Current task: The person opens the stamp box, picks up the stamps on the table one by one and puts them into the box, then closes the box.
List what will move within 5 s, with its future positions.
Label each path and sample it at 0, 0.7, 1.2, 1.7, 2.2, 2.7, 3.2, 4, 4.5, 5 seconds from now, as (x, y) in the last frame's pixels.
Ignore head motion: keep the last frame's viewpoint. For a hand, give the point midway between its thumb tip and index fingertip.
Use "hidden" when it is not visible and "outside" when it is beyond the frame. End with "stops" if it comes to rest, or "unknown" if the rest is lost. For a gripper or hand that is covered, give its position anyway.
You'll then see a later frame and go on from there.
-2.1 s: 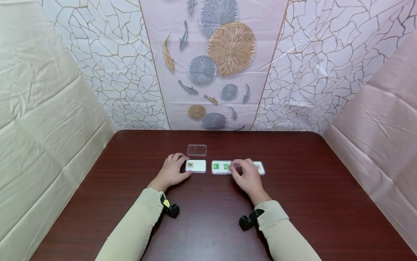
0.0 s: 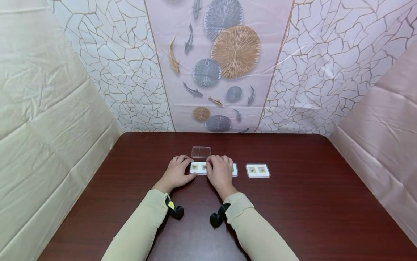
right hand: (211, 161) (201, 165) (202, 167) (200, 164) (201, 164) (202, 164) (202, 165) (201, 164) stops

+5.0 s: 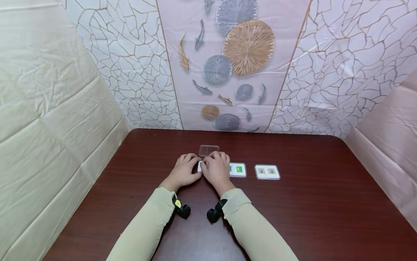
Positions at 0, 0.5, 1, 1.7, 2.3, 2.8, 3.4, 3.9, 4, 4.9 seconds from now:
right hand: (207, 162) (208, 164) (210, 157) (216, 145) (215, 165) (216, 165) (216, 165) (216, 155) (217, 148) (216, 148)

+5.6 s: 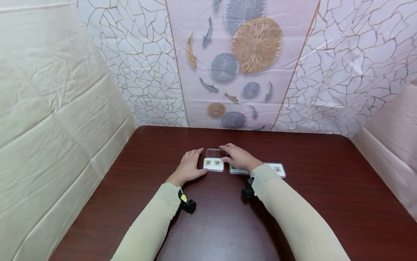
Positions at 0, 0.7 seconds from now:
clear plastic box lid: (215, 154) (214, 164)
right hand: (224, 152) (222, 163)

